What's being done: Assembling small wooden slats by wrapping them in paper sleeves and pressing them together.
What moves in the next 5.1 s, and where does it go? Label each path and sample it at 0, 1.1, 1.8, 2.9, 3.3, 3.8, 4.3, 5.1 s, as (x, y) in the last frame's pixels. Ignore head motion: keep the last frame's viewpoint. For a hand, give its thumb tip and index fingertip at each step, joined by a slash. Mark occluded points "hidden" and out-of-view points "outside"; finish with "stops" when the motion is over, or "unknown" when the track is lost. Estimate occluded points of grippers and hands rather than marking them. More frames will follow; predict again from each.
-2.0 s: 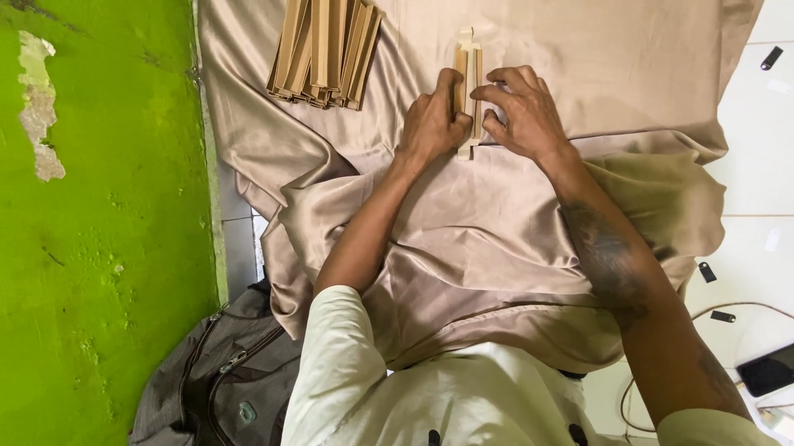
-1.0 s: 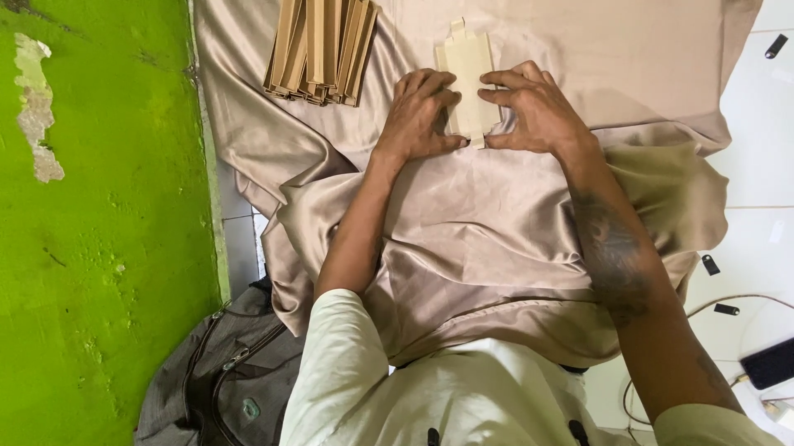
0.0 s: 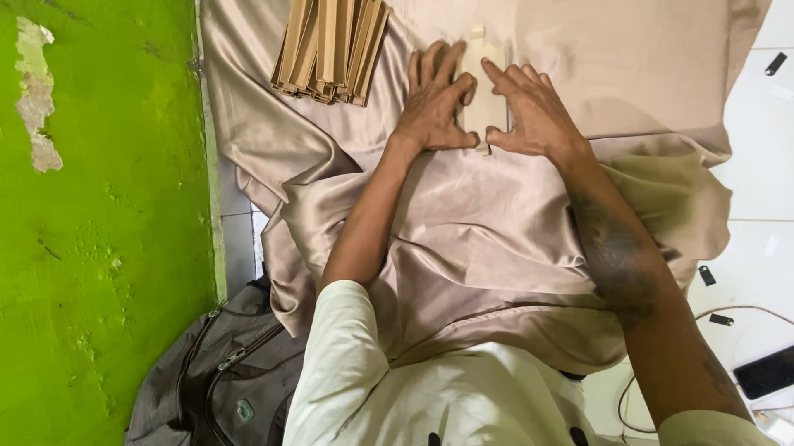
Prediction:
tan cardboard sleeve with end tabs: (481, 93) (484, 107) (481, 110) (482, 92) (479, 94) (484, 78) (493, 88) (484, 84)
left hand: (474, 143)/(465, 106) (482, 153)/(469, 68) (471, 108)/(471, 68) (477, 91)/(470, 50) (472, 143)/(475, 72) (478, 93)/(460, 51) (433, 99)/(452, 67) (441, 97)/(447, 90)
right hand: (491, 135)/(484, 59) (489, 112)/(492, 60) (495, 139)/(476, 100) (487, 148)/(477, 119) (480, 129)/(491, 104) (495, 116)/(485, 98) (544, 88)/(525, 79) (509, 92)/(506, 90)

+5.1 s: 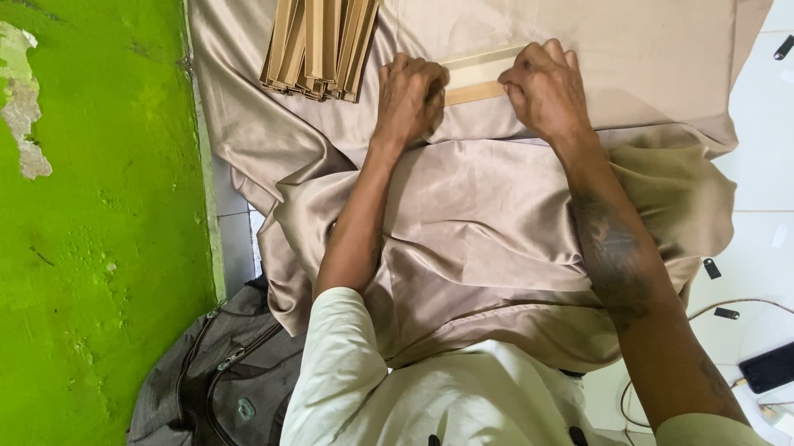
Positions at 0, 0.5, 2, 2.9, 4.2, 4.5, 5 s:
tan cardboard sleeve with end tabs: (479, 78) (476, 79) (485, 80) (483, 87) (485, 64) (481, 56) (468, 97)
left hand: (435, 92)/(441, 85) (469, 96)/(469, 93) (458, 90)/(447, 74) (471, 107)/(460, 92) (462, 92)/(453, 81) (458, 97)/(463, 66) (448, 95)/(461, 88)
right hand: (504, 85)/(501, 83) (478, 97)/(485, 93) (517, 82)/(517, 51) (496, 105)/(499, 84) (497, 83)/(517, 61) (476, 94)/(489, 68) (480, 101)/(486, 95)

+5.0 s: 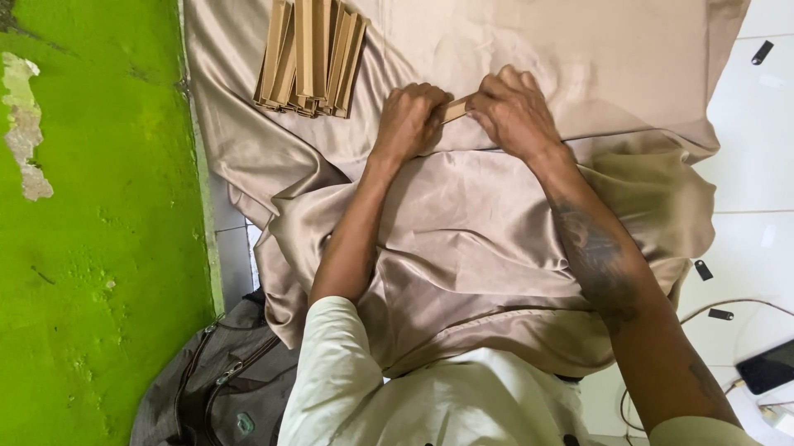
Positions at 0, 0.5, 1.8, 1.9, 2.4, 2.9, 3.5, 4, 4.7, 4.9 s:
tan cardboard sleeve with end tabs: (457, 109) (461, 103) (457, 98) (457, 98) (454, 105) (453, 107) (448, 87) (471, 89) (473, 82) (474, 81)
left hand: (437, 108)/(449, 101) (451, 104)/(450, 99) (459, 102)/(464, 80) (459, 102)/(466, 79) (468, 110)/(478, 89) (472, 109)/(478, 95) (455, 97)/(436, 68) (470, 107)/(441, 49) (430, 92)/(431, 77) (436, 94)/(433, 90)
right hand: (469, 113)/(474, 107) (478, 109)/(481, 90) (486, 99)/(488, 92) (491, 95)/(493, 87) (501, 91)/(502, 69) (491, 95)/(502, 79) (477, 94)/(488, 64) (500, 97)/(484, 85) (515, 83)/(512, 75) (512, 83)/(513, 73)

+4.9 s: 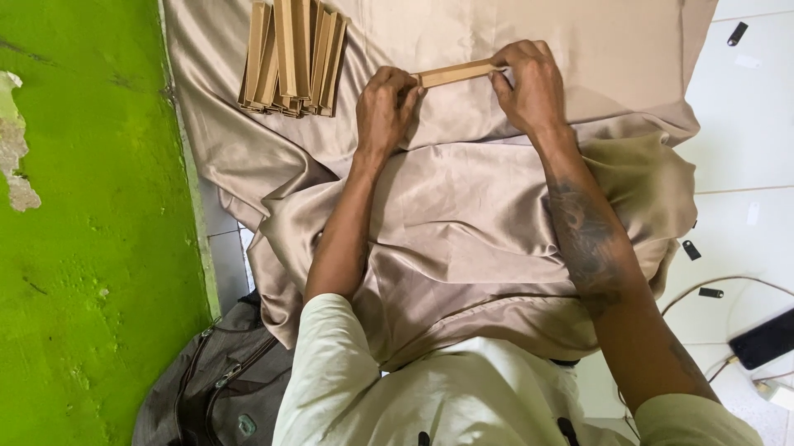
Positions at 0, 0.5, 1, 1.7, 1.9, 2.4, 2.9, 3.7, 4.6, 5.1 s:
tan cardboard sleeve with end tabs: (457, 73) (453, 65) (452, 67) (449, 75) (452, 77) (452, 89) (444, 83) (445, 90) (449, 94) (415, 111)
left hand: (419, 88)/(416, 84) (426, 91)/(425, 84) (423, 91)/(425, 84) (417, 87)/(427, 76) (414, 89)/(425, 70) (429, 96)/(430, 86) (412, 94)/(416, 79) (418, 99)/(414, 104) (416, 102)/(419, 98) (392, 121)/(391, 112)
right hand: (493, 74)/(494, 64) (480, 77)/(487, 42) (484, 74)/(524, 51) (488, 66)/(499, 44) (507, 61)/(500, 61) (489, 79)/(497, 61) (473, 86)/(468, 63) (468, 87)/(471, 78) (474, 98)/(477, 91) (441, 123)/(434, 109)

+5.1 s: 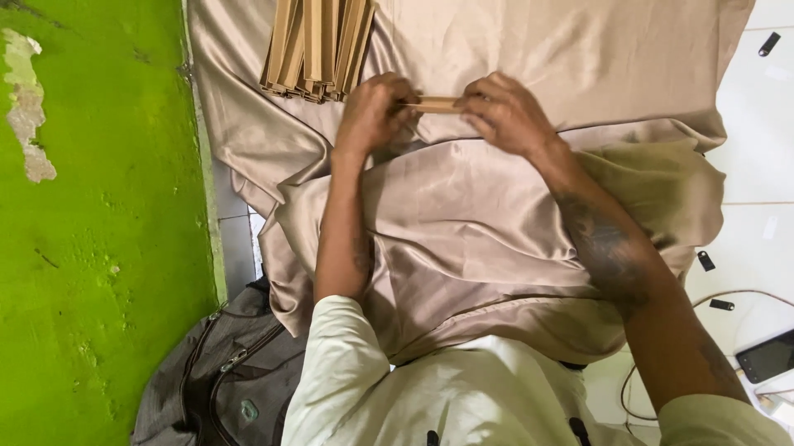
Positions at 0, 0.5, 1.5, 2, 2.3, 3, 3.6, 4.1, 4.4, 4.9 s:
left hand: (413, 114)/(413, 105) (393, 113)/(399, 107) (398, 116)/(398, 116) (408, 116)/(403, 116) (397, 128)/(395, 101) (378, 118)/(385, 122) (383, 117)/(390, 120) (406, 124)/(405, 117) (401, 117)/(398, 114) (396, 117)/(400, 106)
right hand: (463, 119)/(456, 104) (455, 110)/(453, 98) (466, 98)/(461, 93) (456, 106)/(455, 100) (456, 108)/(459, 100) (474, 106)/(460, 91) (464, 110)/(468, 97) (452, 123)/(451, 103) (454, 112)/(450, 104) (462, 110)/(459, 98)

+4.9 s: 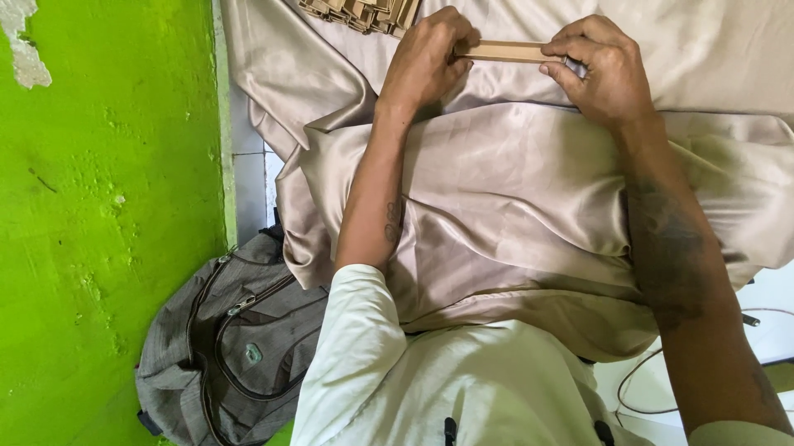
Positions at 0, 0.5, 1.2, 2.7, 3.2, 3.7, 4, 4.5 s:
tan cardboard sleeve with end tabs: (506, 52) (508, 53) (509, 36) hidden hidden hidden hidden hidden
tan cardboard sleeve blank: hidden hidden hidden hidden hidden (724, 10) (664, 14) (561, 21)
left hand: (460, 60)/(469, 47) (450, 58)/(461, 58) (455, 51)/(458, 50) outside unknown
right hand: (541, 63)/(543, 47) (542, 61)/(544, 52) (544, 65)/(550, 26) (580, 32)/outside (683, 15)/(736, 8) (708, 19)/(708, 27) (653, 2)/(660, 42) (591, 31)/(594, 34)

